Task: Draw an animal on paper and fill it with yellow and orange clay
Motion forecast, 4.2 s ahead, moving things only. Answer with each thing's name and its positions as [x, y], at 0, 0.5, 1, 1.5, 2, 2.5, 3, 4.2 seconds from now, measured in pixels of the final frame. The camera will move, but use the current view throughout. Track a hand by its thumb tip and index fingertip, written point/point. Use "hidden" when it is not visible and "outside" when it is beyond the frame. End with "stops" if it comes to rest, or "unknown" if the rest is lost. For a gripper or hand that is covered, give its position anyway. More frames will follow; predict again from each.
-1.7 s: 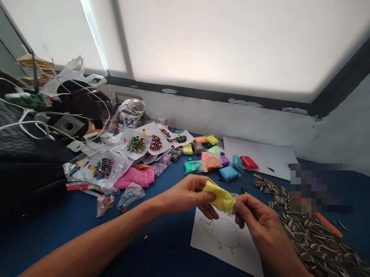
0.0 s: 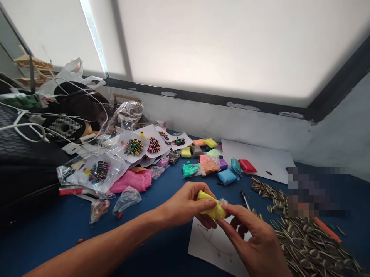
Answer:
yellow clay in clear plastic bag: [213, 206] [213, 203] [213, 205] [215, 204] [214, 205] [210, 210] [210, 210] [202, 229]
left hand: [226, 201]/[215, 204] [225, 208]/[215, 205] [222, 214]/[219, 202] [222, 202]/[213, 200] [223, 203]/[212, 201] [225, 215]/[212, 209] [230, 218]/[214, 211] [223, 214]/[219, 219]
right hand: [218, 219]/[215, 208] [223, 215]/[217, 202] [219, 213]/[214, 211] [220, 214]/[218, 216] [222, 214]/[217, 212] [219, 218]/[212, 212] [220, 219]/[216, 221] [218, 220]/[223, 240]

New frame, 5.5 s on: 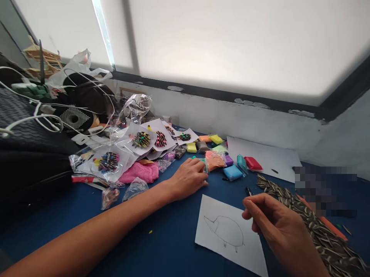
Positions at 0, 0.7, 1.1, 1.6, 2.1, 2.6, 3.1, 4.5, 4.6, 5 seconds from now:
white paper with hedgehog drawing: [228, 233] [231, 238] [233, 243] [231, 241] [231, 247] [230, 254] [219, 230] [223, 230] stops
small piece of yellow clay: hidden [252, 211] [258, 214] [253, 209] [250, 214] [251, 212] [244, 213] [225, 235] [228, 234] [228, 233]
left hand: [209, 180]/[207, 181] [205, 200]/[202, 201] [198, 215]/[194, 219] [209, 215]/[209, 211] [209, 213]/[208, 214] [231, 209]/[231, 207] [214, 189]/[215, 192] [213, 210]/[222, 211] [217, 216]/[226, 219] [234, 245]/[233, 238]
right hand: [245, 201]/[245, 210] [246, 212]/[248, 218] [252, 213]/[253, 221] [251, 211]/[249, 213] [248, 214]/[248, 220] [249, 212]/[250, 217] [244, 214]/[239, 209] [227, 237]/[229, 245] [226, 236]/[229, 244] [230, 234]/[228, 244]

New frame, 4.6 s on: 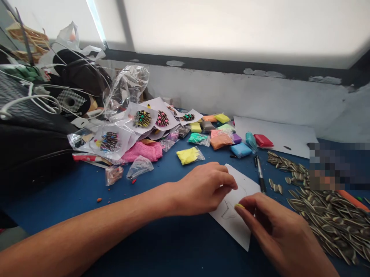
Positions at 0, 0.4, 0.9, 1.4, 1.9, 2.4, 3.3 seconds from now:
small piece of yellow clay: [240, 206] [241, 204] [245, 195] [246, 200] [247, 205] [241, 203] [229, 210]
left hand: [228, 189]/[237, 192] [248, 215]/[246, 209] [248, 199]/[241, 213] [253, 205]/[245, 220] [232, 182]/[229, 188] [232, 171]/[228, 174] [232, 178]/[233, 186]
right hand: [238, 207]/[241, 215] [244, 204]/[241, 215] [250, 206]/[245, 192] [245, 209]/[239, 201] [245, 206]/[248, 217] [246, 208]/[241, 207] [240, 210]/[232, 211]

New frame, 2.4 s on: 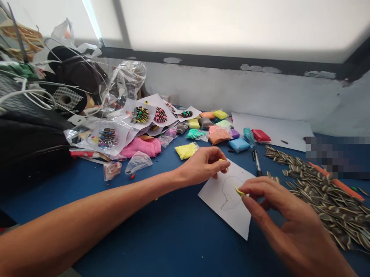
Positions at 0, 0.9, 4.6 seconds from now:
small piece of yellow clay: [240, 192] [229, 201] [226, 203]
left hand: [231, 163]/[227, 167] [231, 170]/[233, 178] [227, 165]/[227, 175]
right hand: [245, 197]/[240, 196] [239, 200]/[231, 203] [236, 218]/[226, 196]

